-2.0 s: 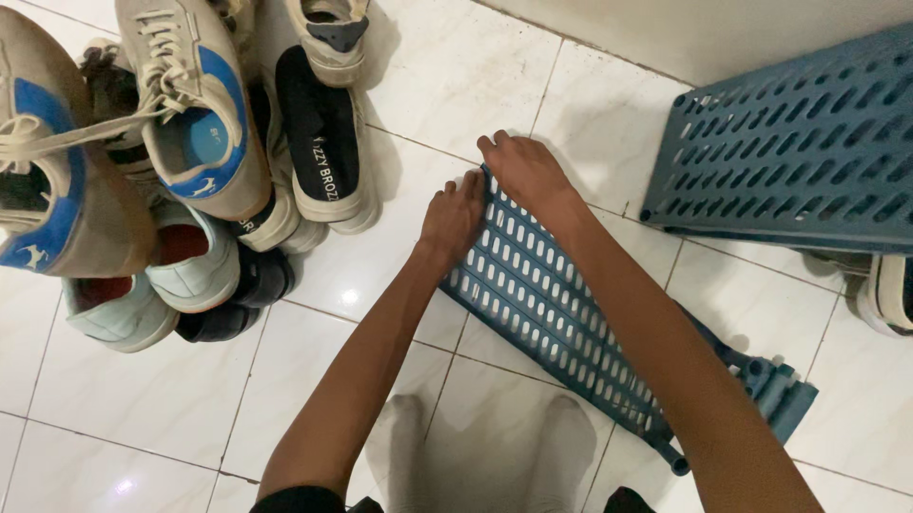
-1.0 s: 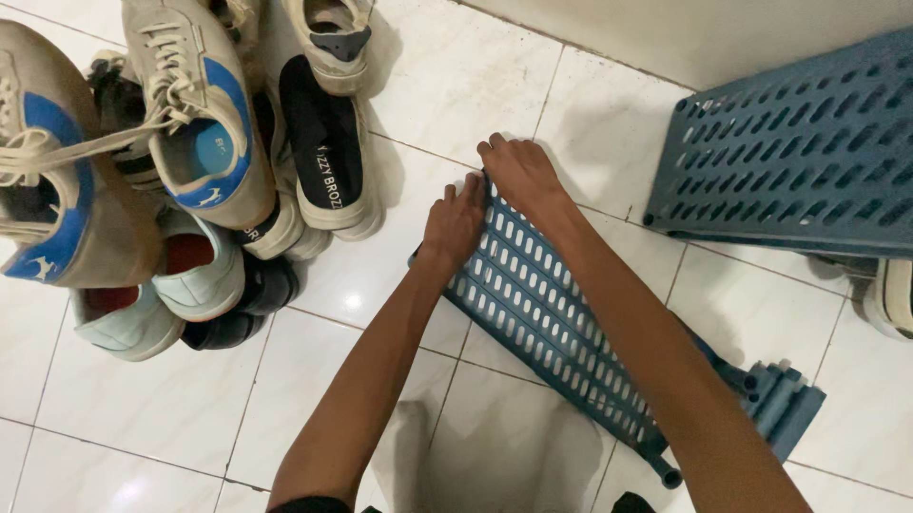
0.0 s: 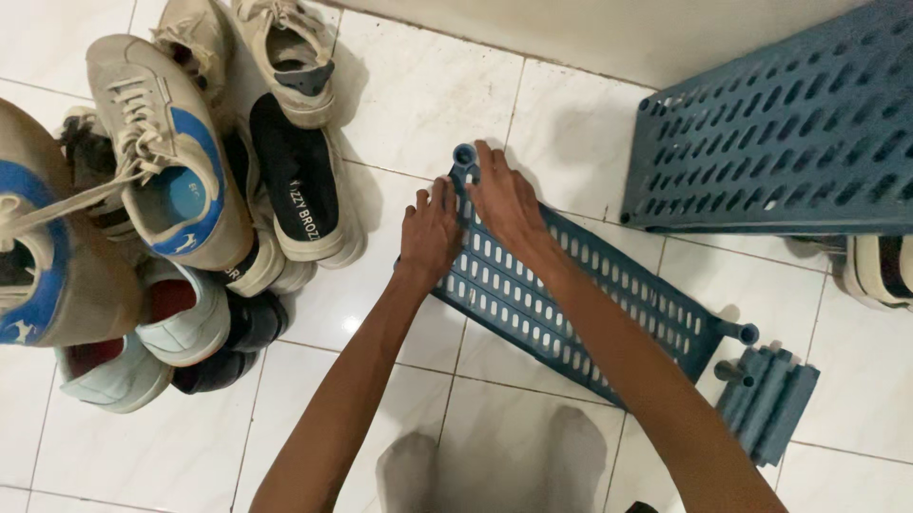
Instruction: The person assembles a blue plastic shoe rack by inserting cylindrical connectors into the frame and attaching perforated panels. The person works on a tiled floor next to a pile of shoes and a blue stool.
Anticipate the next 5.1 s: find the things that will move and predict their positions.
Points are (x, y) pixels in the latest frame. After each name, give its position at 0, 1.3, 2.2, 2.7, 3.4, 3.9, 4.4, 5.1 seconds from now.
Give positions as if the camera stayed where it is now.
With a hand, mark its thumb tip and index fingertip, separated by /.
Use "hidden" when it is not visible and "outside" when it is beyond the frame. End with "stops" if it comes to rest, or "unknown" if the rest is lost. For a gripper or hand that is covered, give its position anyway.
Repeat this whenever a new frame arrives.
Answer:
blue perforated shelf panel: (568, 296) (555, 308) (582, 308) (578, 309) (553, 317) (561, 286) (565, 264) (568, 262)
short blue cylindrical connector: (732, 373) hidden (759, 375) (759, 352) (540, 260) (457, 227) (424, 229) (415, 228)
left hand: (456, 235)/(445, 182) (645, 308)/(677, 275) (698, 354)/(721, 334) (697, 330)/(718, 311) (492, 228)/(497, 217) (414, 266)/(406, 230) (415, 244)/(415, 227) (419, 242)/(414, 224)
right hand: (470, 187)/(482, 144) (731, 348)/(740, 351) (742, 372)/(746, 370) (735, 347)/(750, 339) (527, 268)/(532, 236) (446, 241)/(454, 218) (421, 242)/(421, 215) (428, 237)/(416, 216)

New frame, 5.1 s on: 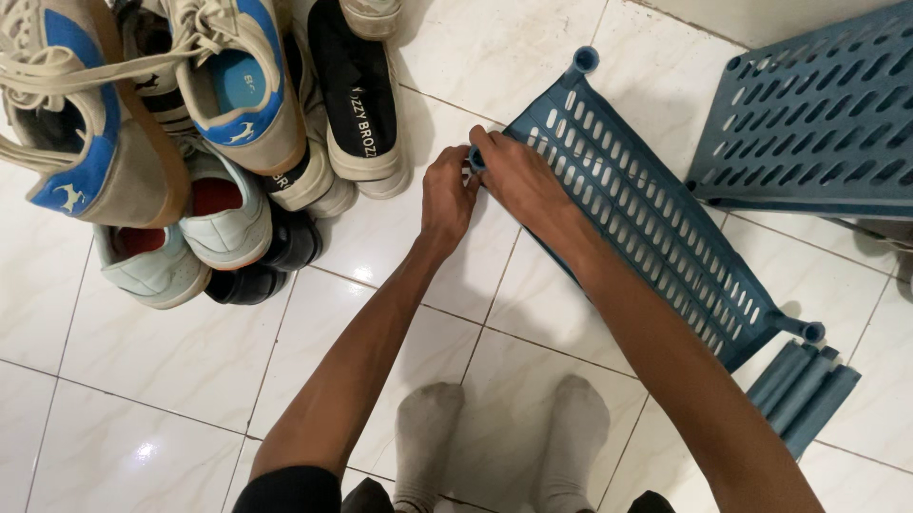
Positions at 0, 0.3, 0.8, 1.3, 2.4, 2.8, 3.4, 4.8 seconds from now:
blue perforated shelf panel: (635, 221) (632, 218) (632, 218) (631, 223) (632, 225) (639, 231) (648, 244) (693, 239)
left hand: (476, 177)/(475, 156) (473, 178)/(473, 161) (479, 180)/(471, 163) (478, 183)/(472, 169) (468, 187)/(468, 163) (481, 196)/(472, 167) (538, 254)/(551, 250) (627, 186)/(641, 156)
right hand: (490, 171)/(481, 145) (487, 174)/(477, 154) (487, 179)/(473, 156) (484, 178)/(475, 163) (483, 184)/(486, 167) (509, 192)/(523, 168) (578, 262)/(584, 250) (669, 211)/(678, 178)

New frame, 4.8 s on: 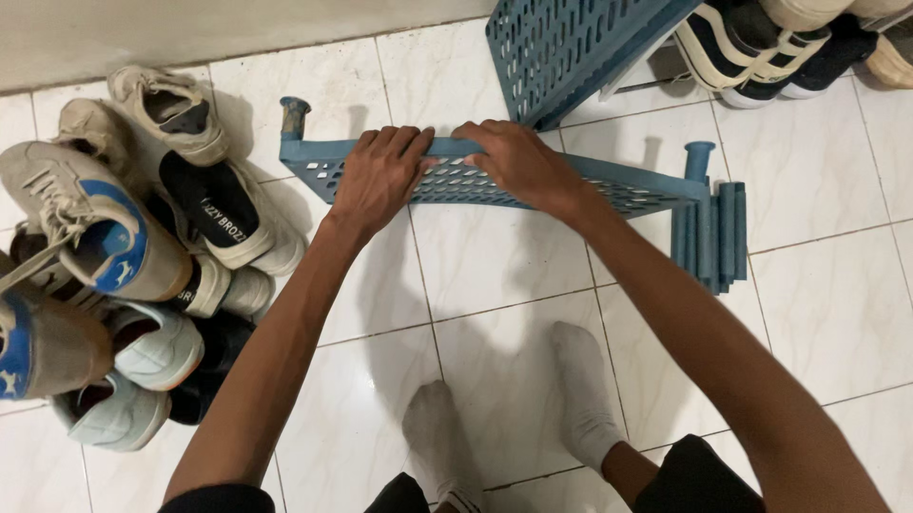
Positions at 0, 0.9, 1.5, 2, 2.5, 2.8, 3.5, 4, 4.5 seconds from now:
blue perforated shelf panel: (492, 171) (506, 197) (503, 198) (501, 194) (509, 188) stops
long blue plastic tube: hidden hidden hidden hidden hidden (712, 179) (704, 157) (680, 145) (682, 115)
left hand: (430, 163)/(425, 137) (457, 140)/(452, 139) (454, 139)/(457, 138) (526, 147)/(532, 136) (631, 181)/(648, 162) (677, 205)/(691, 183) (651, 175)/(663, 154) (626, 156)/(634, 140) (665, 136)/(658, 125)
right hand: (469, 162)/(459, 136) (511, 148)/(499, 134) (516, 165)/(518, 132) (561, 150)/(566, 130) (678, 170)/(684, 162) (702, 207)/(718, 196) (708, 188)/(718, 169) (678, 156)/(684, 139) (677, 133)/(690, 106)

